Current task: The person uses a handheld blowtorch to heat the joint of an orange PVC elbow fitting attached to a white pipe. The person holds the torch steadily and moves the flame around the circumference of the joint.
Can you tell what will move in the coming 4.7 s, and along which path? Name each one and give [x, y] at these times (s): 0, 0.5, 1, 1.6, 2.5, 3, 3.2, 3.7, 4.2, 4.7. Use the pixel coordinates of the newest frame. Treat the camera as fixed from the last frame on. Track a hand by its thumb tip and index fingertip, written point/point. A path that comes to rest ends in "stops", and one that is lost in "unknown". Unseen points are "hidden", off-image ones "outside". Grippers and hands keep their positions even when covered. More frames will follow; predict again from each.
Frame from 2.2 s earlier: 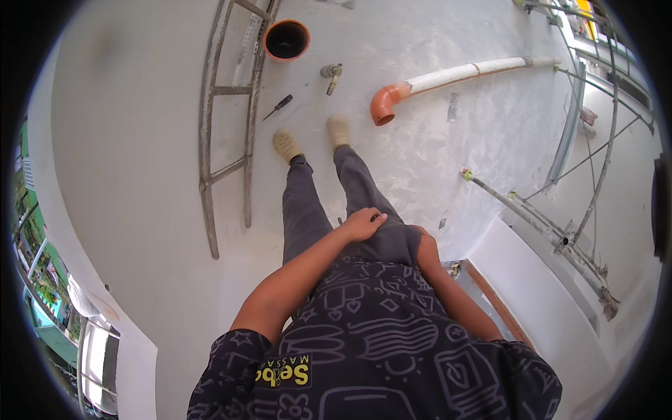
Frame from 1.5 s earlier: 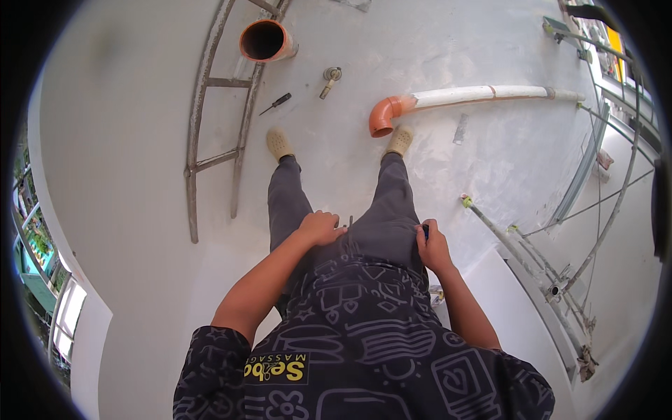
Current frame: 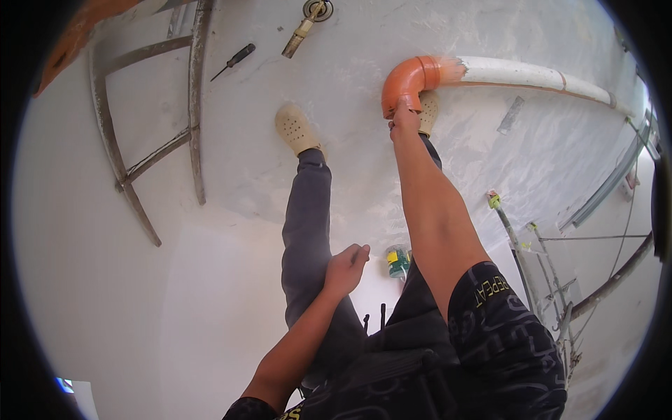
white pipe with orange elbow: [499, 70] [497, 67] [496, 173] stops
gas canister blowtorch: [314, 14] [314, 14] [314, 14] [431, 116] [421, 149] stops
small blue lighter: hidden hidden [343, 8] [438, 135] [415, 169] [410, 171] [414, 172] [429, 176] [427, 173] [386, 205]
left hand: [367, 248]/[363, 260] [368, 239]/[366, 250] [365, 166]/[366, 175] [399, 147]/[413, 96] [406, 144]/[425, 142] [405, 143]/[434, 137] [413, 155]/[428, 132] [421, 154]/[414, 140] [420, 157]/[414, 141] [390, 161]/[389, 135]
right hand: [400, 96]/[397, 104] [380, 99]/[396, 102] [341, 20]/outside [429, 119]/[418, 127] [420, 157]/[409, 158] [413, 168]/[410, 163] [420, 168]/[413, 167] [434, 170]/[423, 174] [431, 166]/[420, 170] [386, 203]/[386, 206]

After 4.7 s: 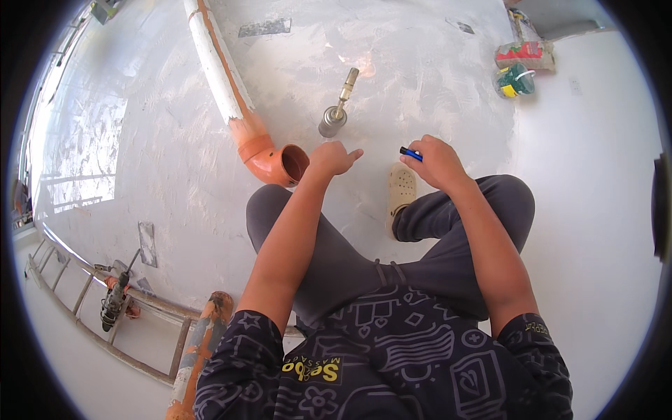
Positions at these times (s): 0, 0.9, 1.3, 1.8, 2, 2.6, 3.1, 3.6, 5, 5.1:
gas canister blowtorch: [334, 118] [334, 115] [332, 115] [334, 118] [333, 117] [333, 117] [333, 117] [327, 116] [305, 136] [306, 129]
small blue lighter: [411, 154] [488, 257] [471, 248] hidden hidden hidden hidden hidden hidden hidden
left hand: [362, 152]/[336, 156] [335, 119]/[322, 126] [332, 117]/[317, 124] [334, 121]/[317, 128] [341, 135]/[320, 139] [354, 192]/[337, 194] [345, 209]/[320, 213] [338, 217]/[319, 223] [302, 128]/[308, 159] [297, 124]/[308, 155]
right hand: [405, 157]/[414, 152] [482, 260]/[484, 251] [464, 247]/[463, 235] [466, 239]/[463, 216] [469, 241]/[463, 215] [466, 217]/[463, 214] [377, 151]/[376, 146] [312, 129]/[335, 108] [305, 160]/[293, 123] [305, 155]/[294, 120]

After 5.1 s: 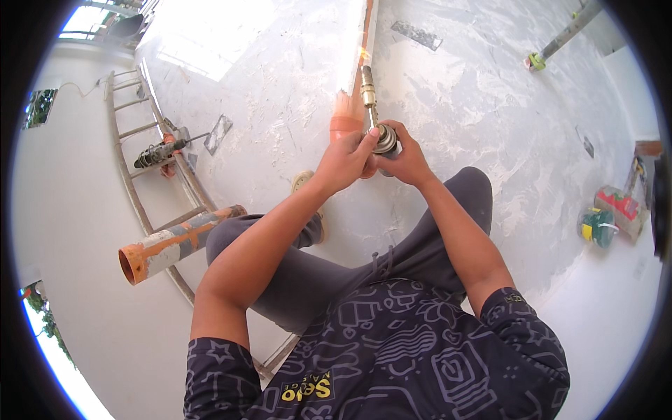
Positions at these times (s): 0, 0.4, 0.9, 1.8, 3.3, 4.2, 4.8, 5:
white pipe with orange elbow: [351, 73] [351, 73] [335, 113] [301, 128] [304, 119] hidden hidden hidden
gas canister blowtorch: [383, 138] [394, 118] [399, 153] [353, 157] [337, 164] [330, 138] [511, 41] hidden
left hand: [375, 129]/[371, 158] [388, 206]/[380, 192] [340, 176]/[343, 174] [316, 159]/[309, 160] [296, 154]/[273, 143] [304, 194]/[294, 195] [299, 284]/[307, 261] unknown
right hand: [372, 158]/[384, 125] [377, 129]/[394, 106] [390, 167]/[401, 144] [344, 168]/[360, 142] [333, 177]/[346, 154] [336, 153]/[334, 126] [485, 63]/[525, 48] unknown

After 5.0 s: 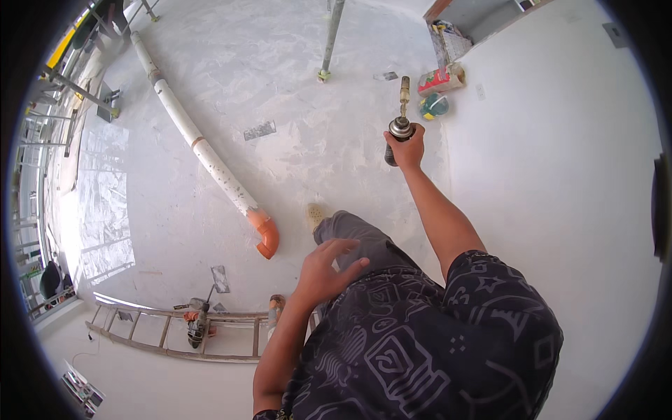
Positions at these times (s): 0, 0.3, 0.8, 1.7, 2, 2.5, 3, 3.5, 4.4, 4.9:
white pipe with orange elbow: [205, 152] [205, 152] [205, 152] [205, 152] [229, 205] [235, 204] [241, 194] [250, 190] [257, 181] [254, 185]
gas canister blowtorch: [399, 131] [411, 157] [367, 236] [229, 238] [240, 234] [239, 229] [243, 222] [248, 215] stops
left hand: [368, 261]/[355, 242] [460, 389]/[480, 274] [183, 207]/[185, 204] [189, 198]/[194, 187] [228, 199]/[244, 186] [235, 200]/[253, 187] [243, 192]/[261, 181] [254, 186]/[267, 179] [264, 176]/[268, 171] [260, 181]/[263, 174]
right hand: [386, 134]/[411, 126] [399, 150]/[422, 160] [355, 224]/[374, 243] [225, 229]/[232, 243] [238, 226]/[243, 239] [237, 221]/[242, 234] [242, 214]/[247, 227] [246, 208]/[252, 222] stops

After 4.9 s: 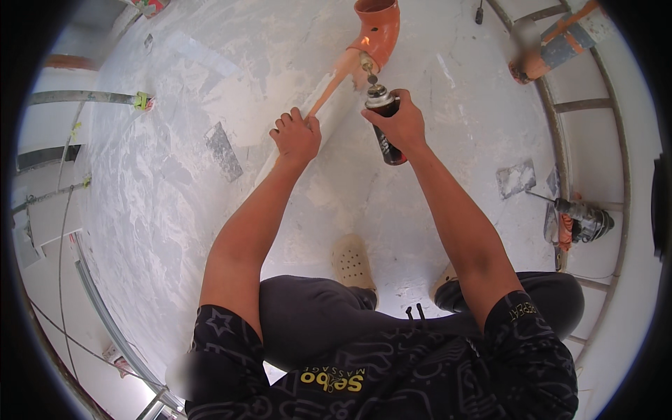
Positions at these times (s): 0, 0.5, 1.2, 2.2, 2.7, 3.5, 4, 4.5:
white pipe with orange elbow: [315, 110] [327, 110] [245, 259] [338, 205] [338, 205] [353, 125] [354, 122] [357, 121]
gas canister blowtorch: [383, 108] [397, 105] [416, 114] [424, 134] [419, 129] [405, 124] [399, 117] [407, 113]
left hand: [311, 118]/[297, 117] [324, 127]/[304, 121] [345, 145]/[327, 118] [502, 387]/[487, 372] [448, 293]/[435, 283] [352, 151]/[351, 139] stops
right hand: [365, 114]/[393, 98] [379, 109]/[407, 95] [399, 98]/[416, 93] [406, 131]/[437, 118] [401, 135]/[429, 120] [387, 126]/[415, 110] [379, 120]/[410, 104] [385, 114]/[417, 99]

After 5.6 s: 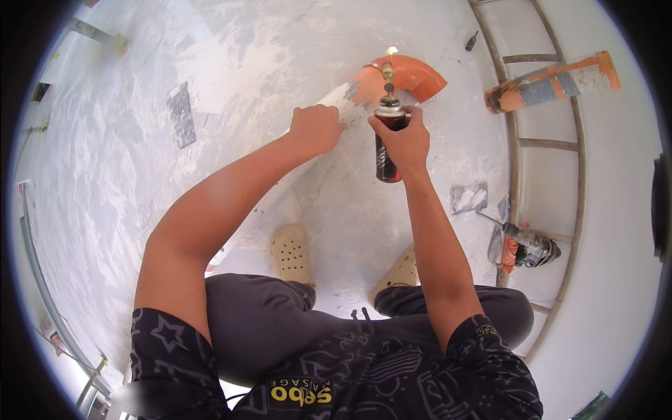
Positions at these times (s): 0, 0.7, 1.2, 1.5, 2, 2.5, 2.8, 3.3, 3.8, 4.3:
white pipe with orange elbow: [336, 105] [318, 117] [318, 117] [318, 117] [318, 117] [318, 117] [333, 111] [305, 138] [313, 142] [309, 118]
gas canister blowtorch: [390, 122] [381, 127] [383, 129] [383, 128] [383, 128] [384, 128] [387, 125] [369, 116] [372, 117] [395, 118]
left hand: [342, 127]/[326, 125] [379, 105]/[360, 126] [379, 108]/[362, 122] [380, 105]/[363, 122] [379, 103]/[364, 124] [382, 103]/[365, 123] [354, 124]/[323, 115] [300, 170]/[275, 141] [305, 173]/[291, 145] [292, 166]/[268, 123]
right hand: [372, 121]/[401, 113] [362, 140]/[392, 122] [365, 141]/[393, 123] [364, 140]/[393, 122] [363, 140]/[393, 122] [364, 139]/[394, 123] [370, 125]/[399, 118] [353, 113]/[383, 108] [354, 115]/[385, 109] [373, 117]/[407, 108]

